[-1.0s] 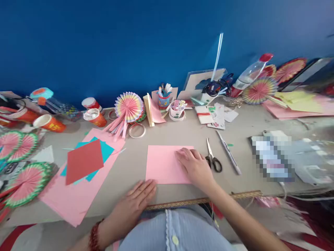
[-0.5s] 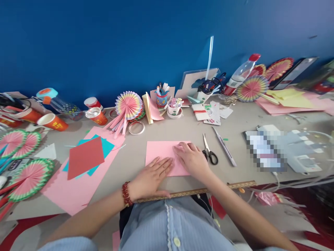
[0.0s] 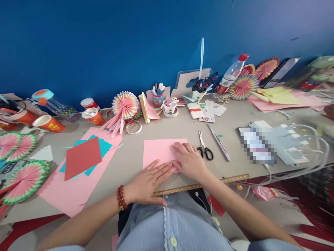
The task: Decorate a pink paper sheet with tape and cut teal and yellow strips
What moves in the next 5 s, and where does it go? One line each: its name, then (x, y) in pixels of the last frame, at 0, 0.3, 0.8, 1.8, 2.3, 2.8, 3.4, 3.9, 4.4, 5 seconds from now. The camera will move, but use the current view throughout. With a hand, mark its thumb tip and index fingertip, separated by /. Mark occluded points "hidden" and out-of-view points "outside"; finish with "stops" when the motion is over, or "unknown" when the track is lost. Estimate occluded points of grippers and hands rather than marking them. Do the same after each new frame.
pink paper sheet: (165, 154) (165, 154) (165, 154) (157, 143) (160, 145) stops
silver utility knife: (220, 142) (220, 142) (220, 142) (220, 142) (220, 142) (218, 141) (187, 131) (187, 134) (189, 133) (189, 133)
right hand: (173, 159)/(172, 146) (175, 165)/(173, 151) (203, 173)/(192, 158) (177, 168)/(175, 149) (192, 159)/(188, 146) (217, 138)/(219, 140) (186, 132)/(182, 128) (187, 133)/(182, 130) (192, 133)/(185, 130) (192, 132)/(185, 130)

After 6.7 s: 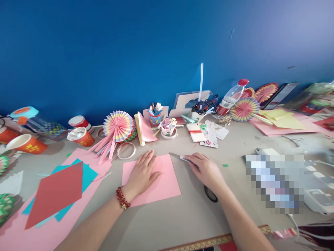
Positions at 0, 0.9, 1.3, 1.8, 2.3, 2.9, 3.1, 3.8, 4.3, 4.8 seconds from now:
silver utility knife: (189, 162) (187, 164) (187, 164) (188, 162) (188, 173) (192, 197) (192, 195) (191, 198) (192, 199) (193, 200)
left hand: (160, 172)/(158, 156) (160, 171)/(157, 154) (160, 171)/(158, 154) (159, 172)/(158, 156) (160, 173)/(158, 155) (158, 173)/(160, 161) (163, 192)/(172, 179) (164, 226)/(179, 200) (166, 228)/(181, 200) (166, 229)/(181, 198)
right hand: (192, 161)/(184, 157) (189, 164)/(181, 160) (190, 164)/(181, 161) (191, 162)/(183, 157) (191, 172)/(182, 168) (199, 197)/(189, 192) (201, 196)/(188, 190) (204, 202)/(187, 193) (205, 206)/(188, 194) (199, 203)/(193, 196)

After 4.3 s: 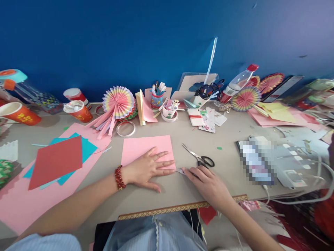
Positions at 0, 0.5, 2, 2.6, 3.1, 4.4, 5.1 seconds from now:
silver utility knife: (186, 173) (188, 174) (184, 177) (183, 178) (182, 178) (186, 161) (187, 167)
left hand: (163, 193)/(178, 172) (163, 193)/(177, 171) (162, 196)/(177, 170) (156, 173)/(168, 161) (155, 177)/(167, 167) (155, 168)/(166, 158) (155, 175)/(168, 163)
right hand: (197, 179)/(184, 169) (193, 176)/(188, 170) (192, 179)/(182, 176) (190, 180)/(180, 176) (190, 180)/(180, 176) (189, 160)/(182, 160) (190, 168)/(186, 168)

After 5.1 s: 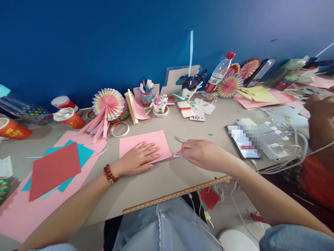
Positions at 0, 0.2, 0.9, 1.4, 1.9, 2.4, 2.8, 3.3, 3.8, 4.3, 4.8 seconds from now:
silver utility knife: (181, 155) (182, 160) (183, 166) (179, 167) (172, 169) (164, 172) (162, 172) (157, 172) (148, 174) (140, 175) (133, 192)
left hand: (153, 167)/(164, 155) (154, 178)/(165, 159) (156, 180)/(166, 160) (155, 184)/(167, 161) (155, 183)/(166, 160) (156, 183)/(165, 157) (146, 155)/(154, 141) (144, 161)/(150, 147) stops
right hand: (184, 155)/(181, 157) (186, 159)/(181, 160) (193, 167)/(181, 163) (188, 168)/(176, 165) (182, 172)/(170, 168) (171, 175)/(161, 170) (170, 174)/(159, 170) (167, 174)/(156, 171) (157, 177)/(147, 173) (149, 178)/(139, 174) (146, 190)/(135, 189)

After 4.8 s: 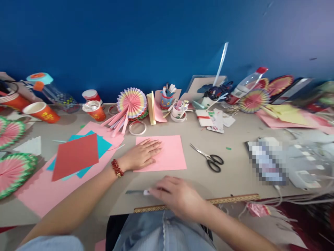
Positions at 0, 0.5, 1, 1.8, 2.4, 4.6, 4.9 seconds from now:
pink paper sheet: (161, 153) (161, 153) (161, 153) (162, 155) (162, 153) (163, 160) (163, 160)
silver utility knife: (152, 192) (207, 152) (215, 141) (213, 147) stops
left hand: (158, 161)/(165, 149) (157, 164)/(164, 150) (158, 172)/(164, 156) (159, 177)/(162, 158) (154, 164)/(149, 165) (87, 156)/(86, 148) (103, 161)/(98, 150)
right hand: (162, 193)/(151, 189) (209, 154)/(204, 149) (216, 141)/(210, 139) (180, 167)/(177, 160) (187, 157)/(179, 153) stops

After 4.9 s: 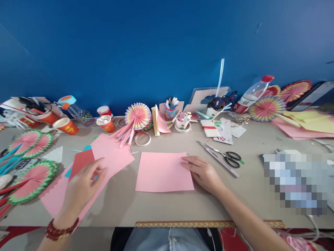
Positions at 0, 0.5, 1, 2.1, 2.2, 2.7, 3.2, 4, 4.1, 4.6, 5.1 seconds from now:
white tape roll: (142, 139) (142, 139) (142, 139) (142, 139) (142, 139) (147, 149) (161, 151) (160, 154) (160, 154) (160, 153) (164, 152)
left hand: (108, 170)/(106, 160) (148, 183)/(160, 176) (146, 187)/(158, 177) (142, 156)/(144, 147) (139, 148)/(142, 143) (143, 155)/(146, 157) (157, 156)/(157, 159) (158, 160)/(159, 162) (158, 161)/(159, 163) (159, 158)/(159, 160) (152, 157)/(157, 154)
right hand: (191, 167)/(179, 164) (193, 173)/(182, 167) (194, 174)/(180, 170) (183, 184)/(179, 158) (183, 184)/(179, 158) (185, 168)/(181, 157) (163, 164)/(163, 154) (163, 166)/(160, 167) (164, 166)/(160, 167) (161, 165)/(159, 162) (166, 164)/(161, 167)

